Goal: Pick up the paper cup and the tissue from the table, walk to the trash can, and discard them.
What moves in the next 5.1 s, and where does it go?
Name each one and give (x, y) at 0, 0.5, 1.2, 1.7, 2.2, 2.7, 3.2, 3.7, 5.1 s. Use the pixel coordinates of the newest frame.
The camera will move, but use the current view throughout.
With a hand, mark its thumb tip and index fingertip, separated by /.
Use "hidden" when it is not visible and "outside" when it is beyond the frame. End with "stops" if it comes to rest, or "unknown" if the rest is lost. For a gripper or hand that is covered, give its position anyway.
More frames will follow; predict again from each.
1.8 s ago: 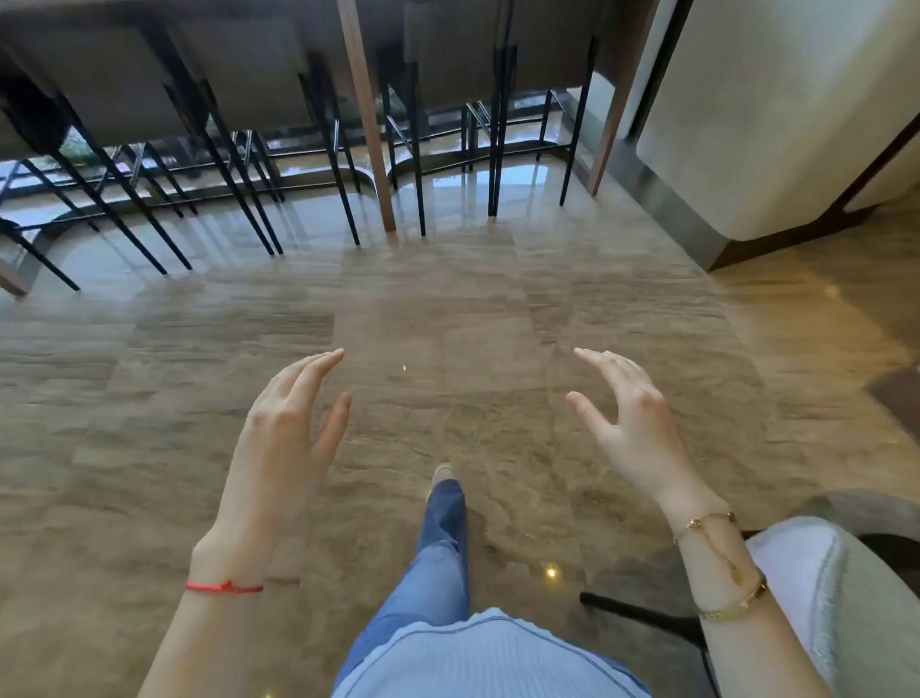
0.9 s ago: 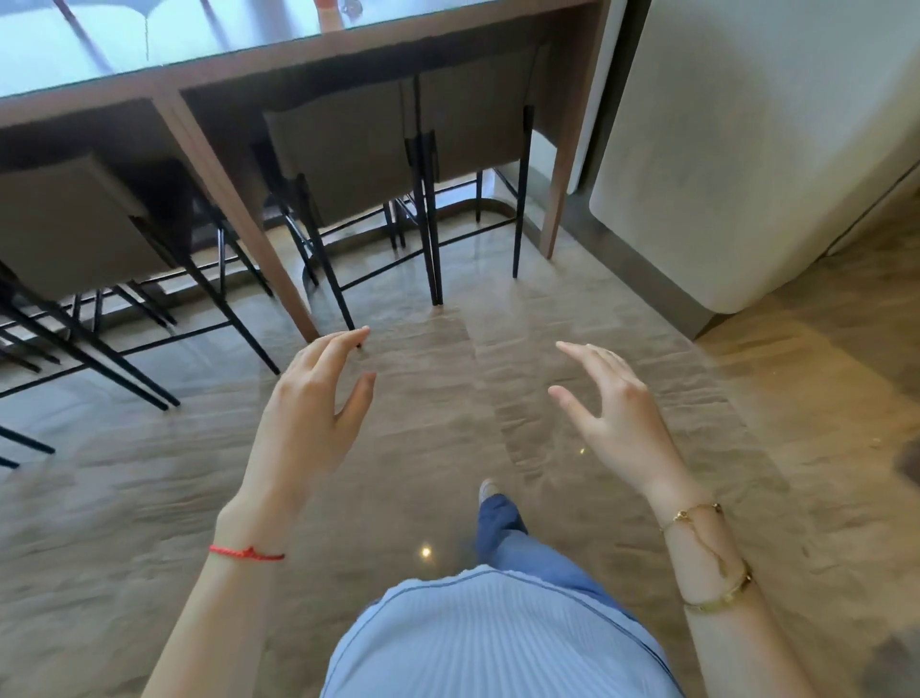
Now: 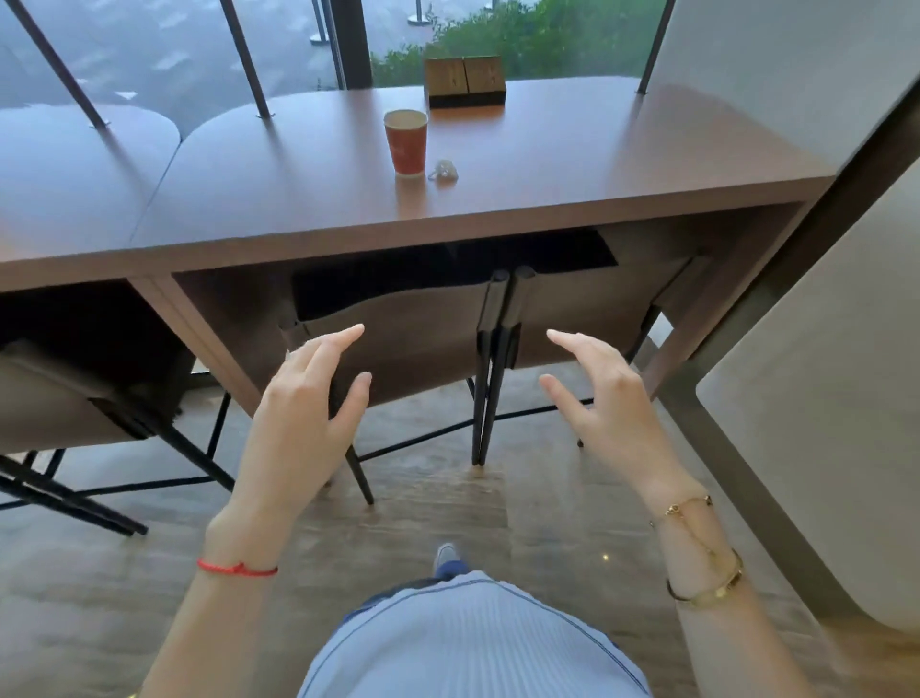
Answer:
red paper cup: (407, 144) (407, 144) (405, 154) (420, 161) (472, 211) (542, 388) outside hidden hidden
crumpled white tissue: (444, 171) (444, 171) (449, 171) (494, 169) (556, 253) (581, 562) hidden hidden hidden
left hand: (365, 381)/(356, 330) (389, 186)/(362, 138) (424, 149)/(371, 92) (438, 150)/(407, 111) (462, 210)/(460, 162) (497, 400)/(545, 340) unknown
right hand: (544, 379)/(549, 334) (499, 197)/(502, 171) (450, 163)/(441, 162) (491, 160)/(489, 156) (548, 248)/(553, 236) (564, 557)/(586, 542) unknown

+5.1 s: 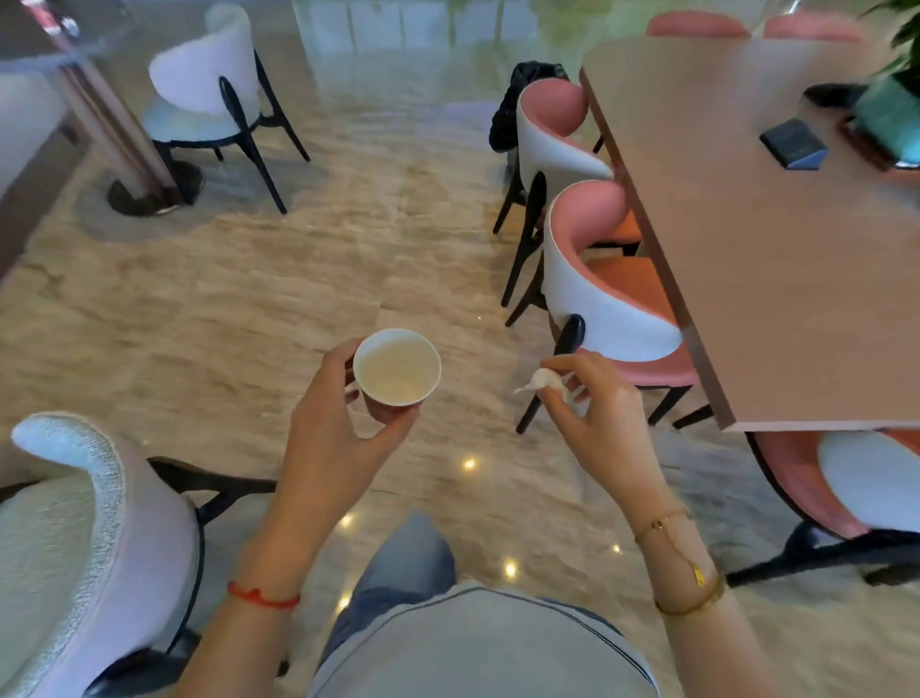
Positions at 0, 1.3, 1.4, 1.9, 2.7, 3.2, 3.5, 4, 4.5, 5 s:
red paper cup: (395, 374) (419, 127) (420, 115) (440, 82) (523, 80) (534, 114) stops
crumpled white tissue: (546, 380) (494, 12) outside outside outside (552, 7) hidden hidden hidden hidden
left hand: (419, 413)/(380, 344) (440, 1)/outside outside outside outside outside outside outside outside outside
right hand: (538, 389)/(540, 370) (492, 14)/(492, 9) outside outside outside (558, 0)/(564, 4) outside outside outside outside

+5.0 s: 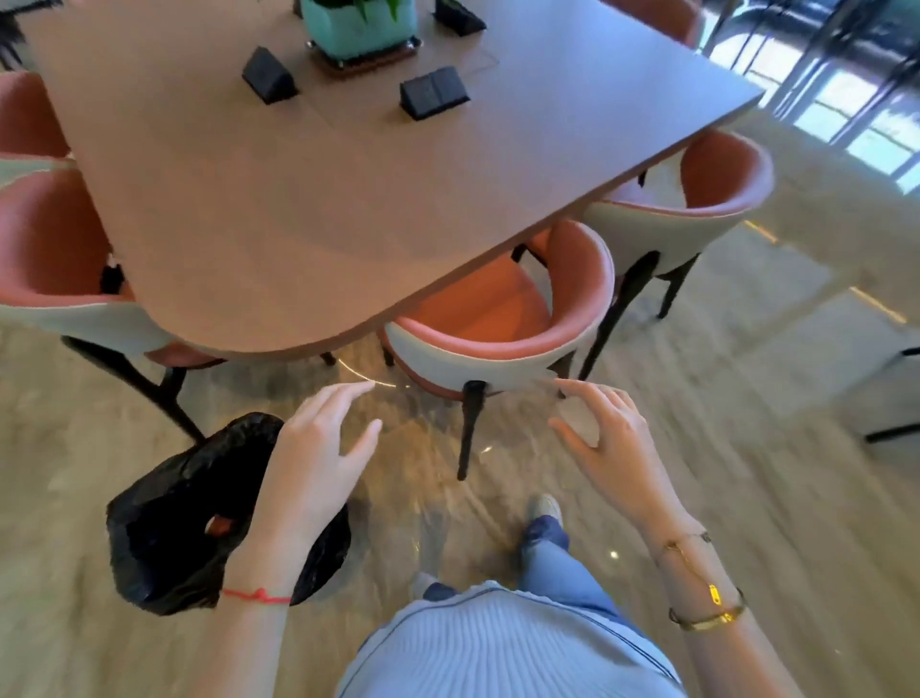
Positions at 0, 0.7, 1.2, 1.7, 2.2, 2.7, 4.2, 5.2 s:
left hand: (377, 423)/(373, 386) (811, 287)/(819, 263) (908, 184)/(917, 168) outside outside outside outside outside
right hand: (550, 424)/(554, 388) outside outside outside outside outside outside outside

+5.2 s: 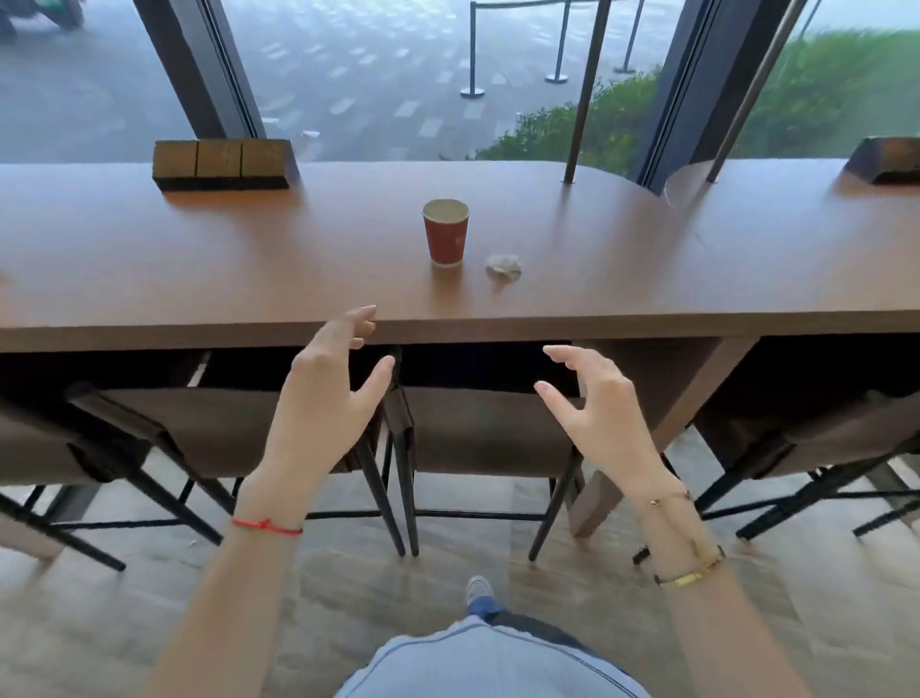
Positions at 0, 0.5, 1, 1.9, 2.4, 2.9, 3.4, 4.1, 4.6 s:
red paper cup: (446, 233) (446, 233) (450, 234) (494, 329) (593, 546) outside hidden hidden hidden
crumpled white tissue: (503, 266) (503, 266) (503, 270) (605, 372) outside hidden hidden hidden hidden
left hand: (390, 359)/(373, 305) (455, 246)/(413, 192) (464, 239)/(424, 190) (506, 356)/(481, 278) (577, 603)/(610, 504) outside unknown
right hand: (539, 386)/(545, 349) (507, 256)/(508, 241) (498, 263)/(497, 266) (606, 373)/(607, 356) outside unknown

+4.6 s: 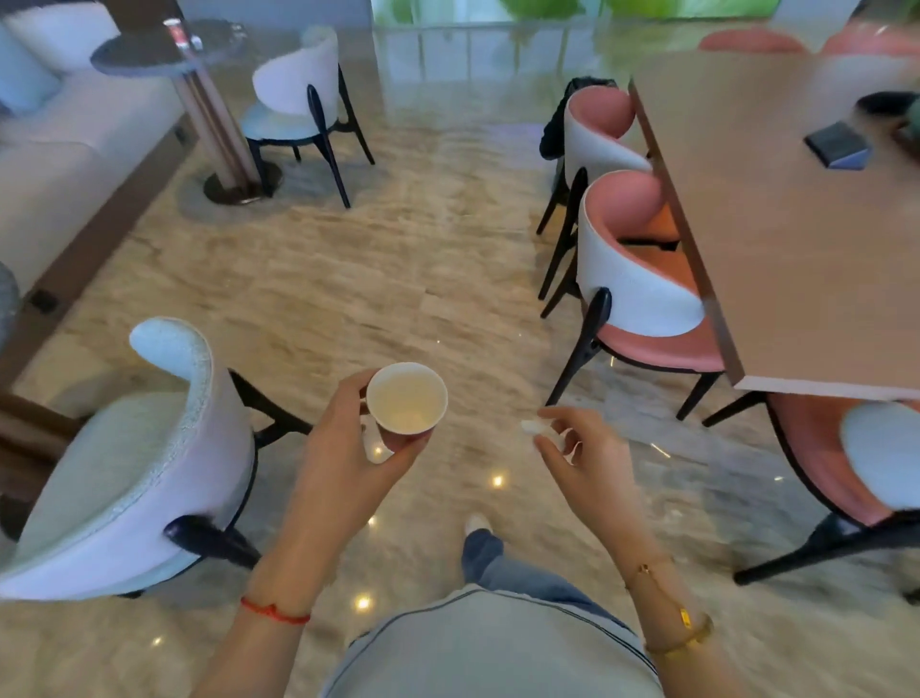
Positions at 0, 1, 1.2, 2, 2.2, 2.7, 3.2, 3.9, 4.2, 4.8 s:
red paper cup: (405, 404) (441, 54) (455, 37) outside outside outside outside hidden hidden hidden
crumpled white tissue: (542, 430) (503, 90) (511, 78) (548, 11) (552, 4) outside (612, 7) hidden hidden hidden
left hand: (433, 439)/(389, 377) (450, 69)/(435, 41) (463, 51)/(451, 25) outside outside outside outside outside outside outside
right hand: (539, 439)/(537, 417) (502, 92)/(504, 84) (510, 80)/(512, 72) (548, 11)/(549, 6) (552, 6)/outside outside (613, 6)/(614, 6) (619, 8)/(623, 9) outside outside

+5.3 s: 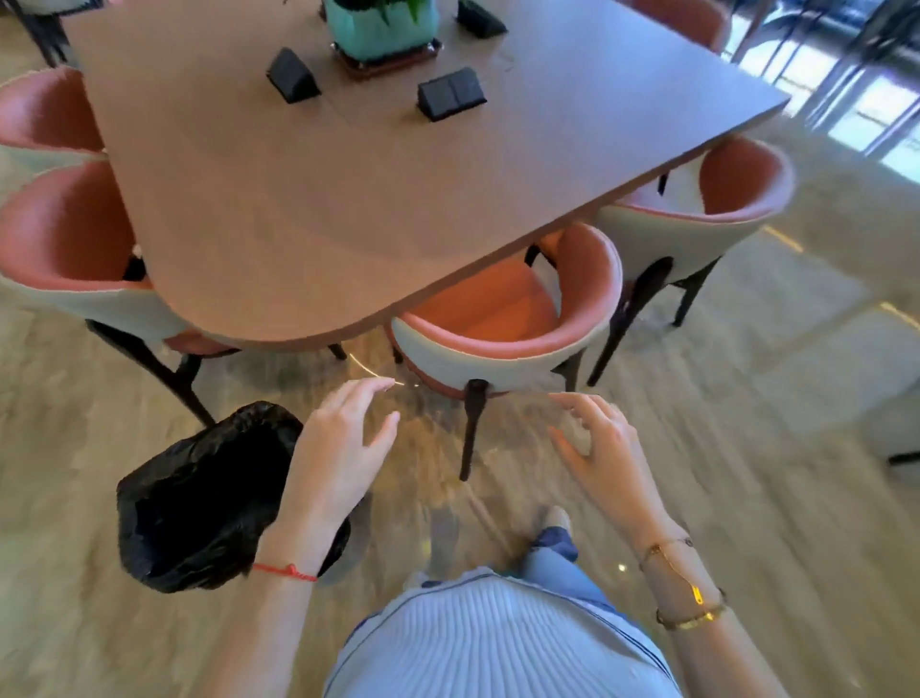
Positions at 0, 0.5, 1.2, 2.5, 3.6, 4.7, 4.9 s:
left hand: (395, 415)/(393, 382) (752, 339)/(759, 311) outside outside outside outside outside
right hand: (550, 433)/(550, 403) (893, 431)/(906, 408) outside outside outside outside outside

